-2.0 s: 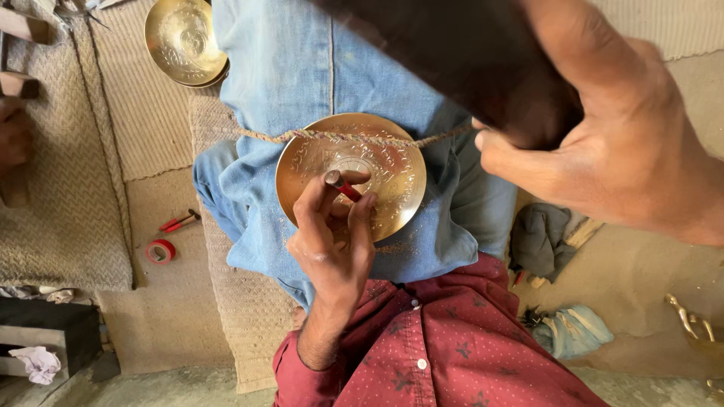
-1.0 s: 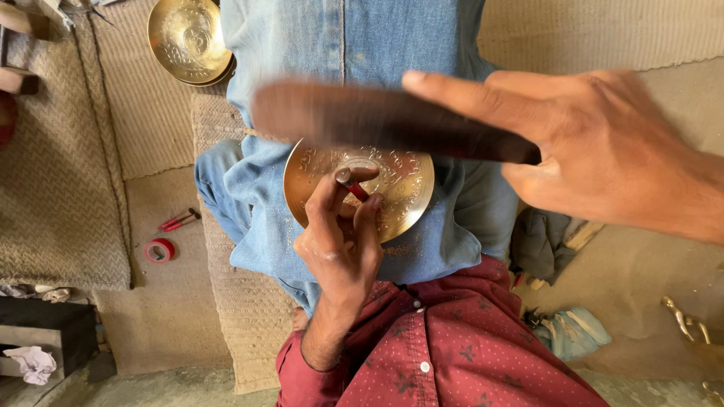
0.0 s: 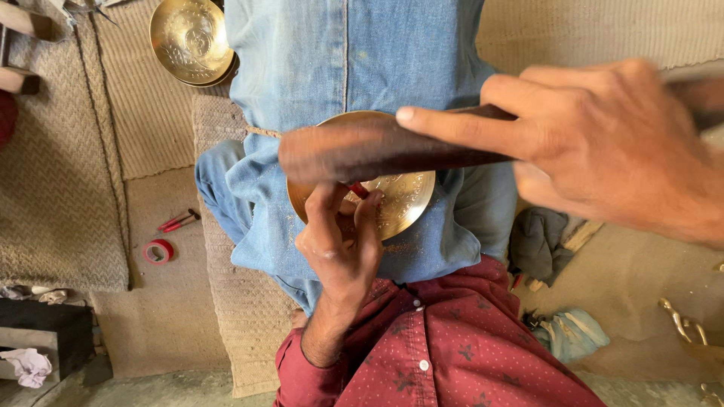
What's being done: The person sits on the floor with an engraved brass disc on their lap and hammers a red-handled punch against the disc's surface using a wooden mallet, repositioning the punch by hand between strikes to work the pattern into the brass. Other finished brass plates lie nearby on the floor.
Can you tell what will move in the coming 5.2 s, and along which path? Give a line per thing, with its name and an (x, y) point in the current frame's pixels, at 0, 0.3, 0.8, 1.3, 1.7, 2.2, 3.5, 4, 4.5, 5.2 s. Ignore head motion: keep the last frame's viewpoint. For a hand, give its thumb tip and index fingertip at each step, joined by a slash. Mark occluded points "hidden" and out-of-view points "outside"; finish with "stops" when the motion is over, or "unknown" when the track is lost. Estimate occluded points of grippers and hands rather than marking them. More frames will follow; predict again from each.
dark wooden mallet: (475, 133) (468, 118) (470, 138) (451, 121) (449, 127) (465, 135) (444, 114) (470, 139) (455, 126) (461, 149)
red-handled metal punch: (358, 189) (354, 188) (347, 188) (348, 188) (350, 189) (342, 190) (340, 187) (340, 187) (342, 187) (314, 197)
left hand: (368, 193)/(335, 169) (365, 195)/(337, 169) (359, 194)/(329, 170) (359, 194)/(331, 169) (360, 195)/(331, 173) (357, 193)/(324, 173) (352, 192)/(322, 166) (351, 194)/(323, 168) (350, 194)/(325, 171) (327, 197)/(284, 181)
right hand: (520, 144)/(420, 97) (528, 131)/(429, 82) (521, 160)/(420, 86) (528, 164)/(428, 92) (520, 160)/(424, 85) (521, 151)/(424, 93) (530, 160)/(429, 101) (529, 163)/(435, 98) (517, 164)/(429, 81) (506, 164)/(417, 112)

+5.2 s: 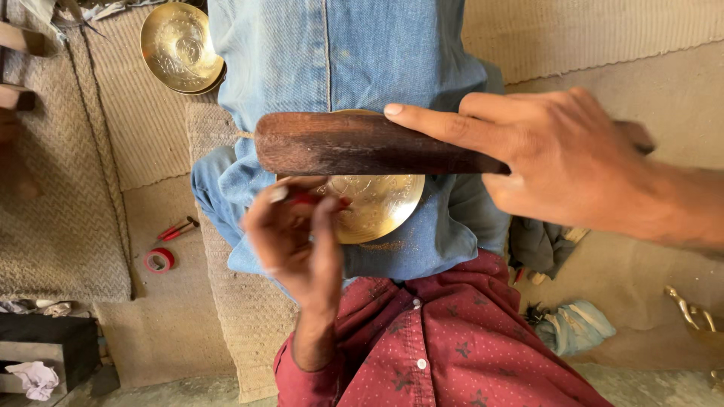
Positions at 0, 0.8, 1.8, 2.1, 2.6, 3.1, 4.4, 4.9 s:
dark wooden mallet: (452, 145) (354, 337) (553, 147) (531, 100) (463, 72) (453, 95) (583, 189) (552, 214)
red-handled metal punch: (308, 199) (161, 246) (228, 119) (247, 111) (257, 101) (238, 163) (433, 157) (441, 177)
braided rope: (244, 136) (244, 136) (244, 136) (362, 105) (356, 98) (344, 158) (376, 191) (369, 192)
left hand: (321, 199)/(277, 185) (178, 234)/(127, 246) (237, 118)/(224, 98) (251, 116)/(243, 89) (271, 83)/(260, 44) (245, 139)/(236, 112) (429, 176)/(470, 139) (435, 195)/(495, 173)
right hand: (499, 158)/(406, 110) (393, 312)/(367, 301) (480, 175)/(498, 156) (456, 156)/(474, 133) (397, 101)/(423, 49) (403, 125)/(429, 82) (502, 242)/(544, 200) (494, 231)/(564, 196)

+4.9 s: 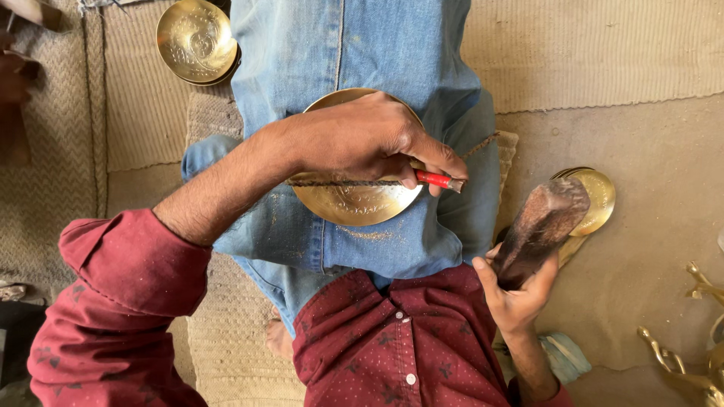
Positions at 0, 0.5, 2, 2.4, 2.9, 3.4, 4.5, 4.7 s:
dark wooden mallet: (534, 235) (602, 268) (507, 210) (561, 212) (560, 205) (573, 188) (582, 168) (568, 169)
red-handled metal punch: (432, 179) (433, 184) (430, 173) (433, 169) (429, 167) (431, 161) (428, 158) (427, 155)
left hand: (425, 196)/(484, 178) (426, 199)/(491, 188) (415, 189)/(466, 164) (416, 187)/(465, 160) (418, 183)/(462, 155) (421, 183)/(465, 148) (412, 178)/(458, 143) (414, 174)/(456, 136)
right hand: (478, 249)/(546, 219) (504, 237)/(585, 229) (502, 233)/(565, 202) (503, 234)/(590, 203) (504, 231)/(546, 200) (506, 226)/(580, 182) (517, 212)/(584, 155) (513, 217)/(566, 162)

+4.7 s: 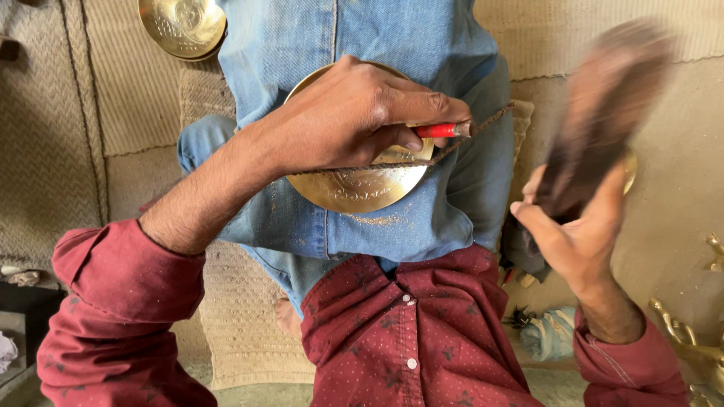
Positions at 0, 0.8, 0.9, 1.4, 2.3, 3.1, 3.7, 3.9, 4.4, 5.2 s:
dark wooden mallet: (588, 141) (532, 151) (616, 125) (575, 126) (525, 130) (632, 109) (582, 98) (546, 108) (587, 92) (531, 97)
red-handled metal punch: (436, 131) (431, 128) (433, 128) (433, 123) (426, 117) (425, 110) (423, 105) (424, 105) (419, 98) (413, 97)
left hand: (421, 152)/(467, 110) (422, 150)/(463, 105) (418, 147)/(463, 104) (417, 143)/(452, 105) (408, 137)/(450, 92) (402, 129)/(449, 79) (402, 119)/(436, 81) (394, 120)/(440, 80) (404, 116)/(433, 77) (392, 111)/(418, 79)
right hand: (526, 194)/(587, 134) (539, 177)/(608, 118) (535, 174)/(614, 109) (532, 176)/(580, 122) (537, 167)/(592, 93) (545, 157)/(650, 98) (540, 159)/(601, 79) (548, 149)/(613, 68) (545, 146)/(590, 68) (554, 136)/(593, 45)

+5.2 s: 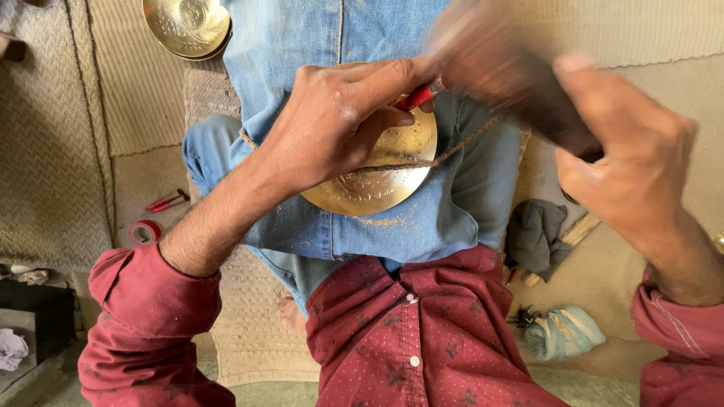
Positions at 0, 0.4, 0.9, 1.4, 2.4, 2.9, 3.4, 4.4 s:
dark wooden mallet: (537, 96) (575, 84) (524, 90) (548, 81) (510, 76) (545, 117) (610, 63) (503, 47)
red-handled metal punch: (417, 97) (416, 95) (411, 94) (410, 90) (399, 94) (347, 91) (370, 97) (372, 95)
left hand: (397, 112)/(423, 80) (400, 116)/(412, 89) (398, 112)/(418, 75) (392, 109)/(418, 65) (390, 108)/(395, 78) (367, 111)/(340, 64) (370, 112)/(365, 64) (370, 117)/(363, 79)
right hand: (560, 135)/(601, 44) (561, 132)/(608, 37) (562, 128)/(587, 36) (565, 124)/(627, 6) (560, 118)/(556, 27) (478, 169)/(505, 143) (534, 124)/(596, 68) (552, 91)/outside

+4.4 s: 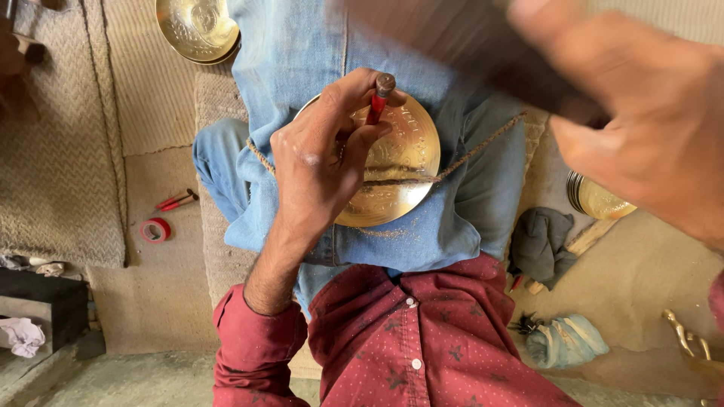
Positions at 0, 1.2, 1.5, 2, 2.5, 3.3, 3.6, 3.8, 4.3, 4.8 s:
dark wooden mallet: (509, 62) (501, 58) (510, 48) (547, 42) (575, 39) (489, 69) (491, 44) (485, 57) (534, 31) (466, 50)
red-handled metal punch: (378, 104) (369, 103) (368, 105) (364, 105) (367, 104) (360, 107) (358, 105) (358, 105) (354, 106) (351, 107)
left hand: (376, 125)/(369, 89) (376, 117)/(365, 85) (374, 118)/(363, 87) (373, 115)/(361, 86) (371, 120)/(358, 80) (365, 121)/(349, 81) (368, 119)/(348, 83) (367, 120)/(349, 83) (363, 120)/(343, 90) (359, 125)/(336, 98)
right hand: (558, 106)/(527, 1) (557, 95)/outside (556, 75)/outside (560, 85)/outside (579, 106)/(498, 22) (559, 98)/(488, 1) (564, 87)/(491, 2) (570, 96)/(485, 24) (564, 79)/outside (553, 93)/(463, 4)

